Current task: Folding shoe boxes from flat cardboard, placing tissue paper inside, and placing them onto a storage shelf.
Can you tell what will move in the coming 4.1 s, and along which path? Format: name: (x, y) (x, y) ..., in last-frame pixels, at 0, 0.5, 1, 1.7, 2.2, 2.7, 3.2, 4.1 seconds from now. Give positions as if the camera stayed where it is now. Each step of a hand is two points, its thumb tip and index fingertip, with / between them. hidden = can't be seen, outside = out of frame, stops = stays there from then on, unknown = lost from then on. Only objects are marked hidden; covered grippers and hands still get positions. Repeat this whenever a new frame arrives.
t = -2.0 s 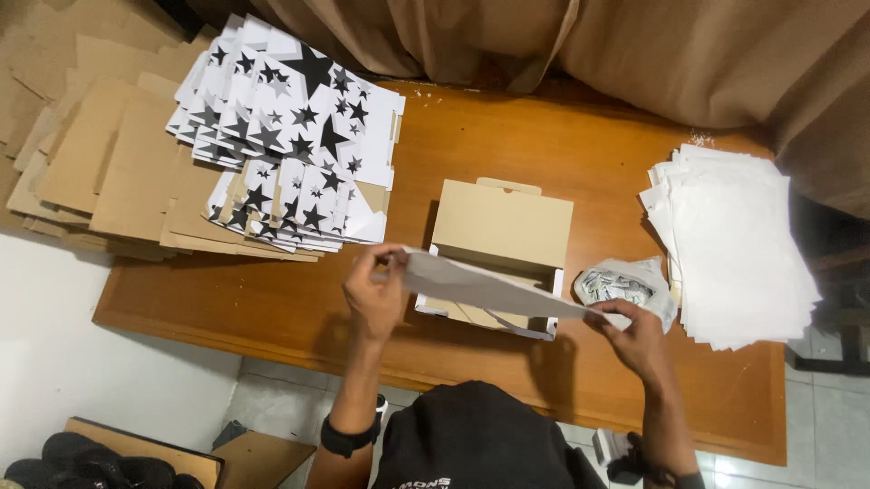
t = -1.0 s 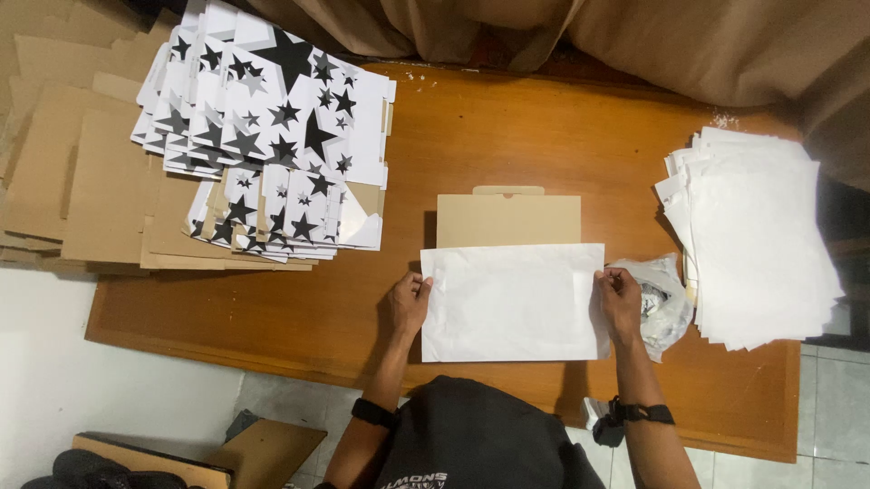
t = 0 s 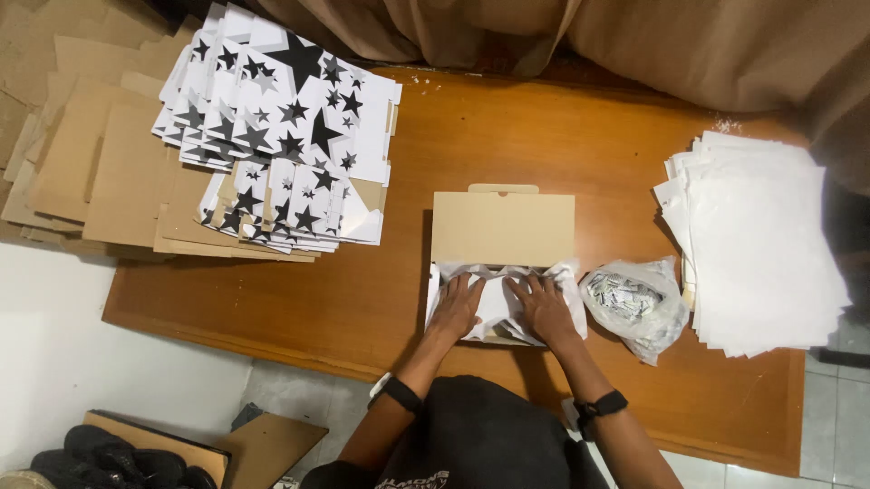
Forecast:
star-patterned shoe box: (503, 264) (503, 264) (503, 264) (503, 264) (503, 264) (503, 264) (498, 266) (492, 300)
small silica gel packet: hidden hidden hidden hidden hidden (532, 301) (481, 292) hidden
left hand: (479, 320)/(482, 280) (457, 311)/(476, 270) (485, 299)/(483, 274) (626, 318)/(621, 307) (616, 304)/(610, 293) (524, 313)/(525, 293) (432, 252)/(421, 239) (408, 279)/(418, 270)
right hand: (518, 315)/(508, 277) (520, 316)/(508, 268) (535, 302)/(528, 276) (643, 311)/(643, 301) (657, 304)/(658, 300) (545, 305)/(542, 296) (551, 268)/(563, 251) (609, 295)/(587, 275)

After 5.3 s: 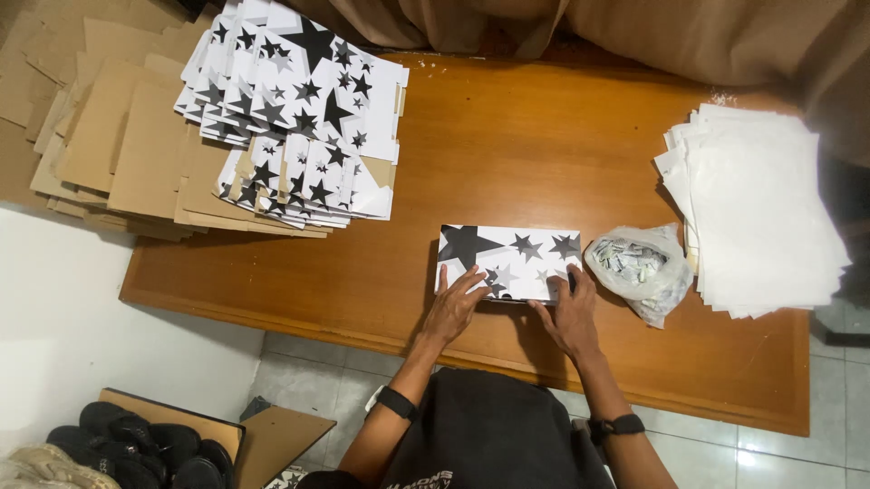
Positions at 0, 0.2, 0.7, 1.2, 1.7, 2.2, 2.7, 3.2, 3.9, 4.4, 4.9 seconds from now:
star-patterned shoe box: (508, 264) (509, 264) (508, 264) (507, 264) (508, 266) (488, 263) (503, 283) (476, 293) (124, 327) outside hidden
left hand: (473, 298)/(488, 290) (477, 302)/(489, 293) (490, 309)/(485, 294) (494, 307)/(490, 295) (493, 303)/(489, 300) (525, 329)/(508, 317) (539, 334)/(491, 326) (551, 377)/(469, 369) outside outside outside
right hand: (532, 303)/(556, 279) (532, 305)/(554, 283) (513, 312)/(503, 296) (508, 314)/(502, 299) (510, 304)/(508, 285) (543, 244)/(560, 218) (573, 317)/(559, 279) (560, 328)/(551, 291) (343, 422)/(324, 373) outside outside

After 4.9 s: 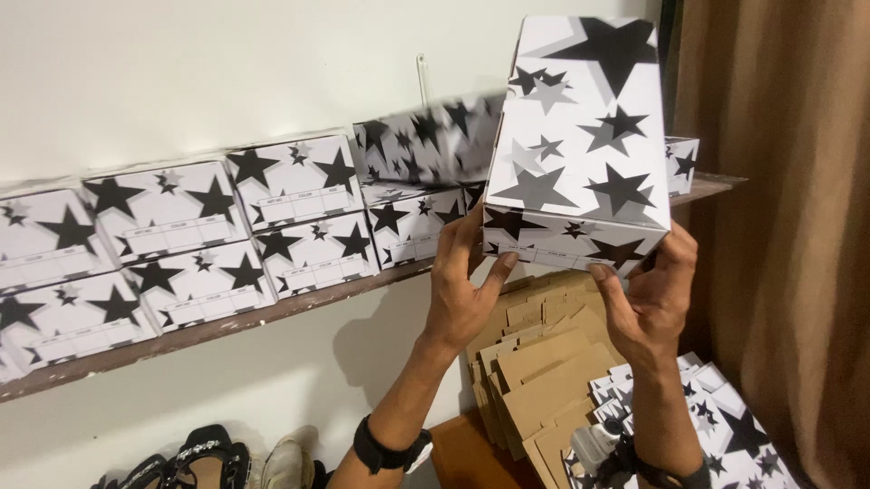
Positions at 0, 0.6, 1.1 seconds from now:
star-patterned shoe box: (578, 143) (531, 141) (518, 127)
left hand: (515, 257)/(484, 203) (498, 226)/(468, 185) (507, 200)/(472, 158)
right hand: (595, 266)/(641, 233) (565, 221)/(600, 187) (568, 179)/(601, 138)

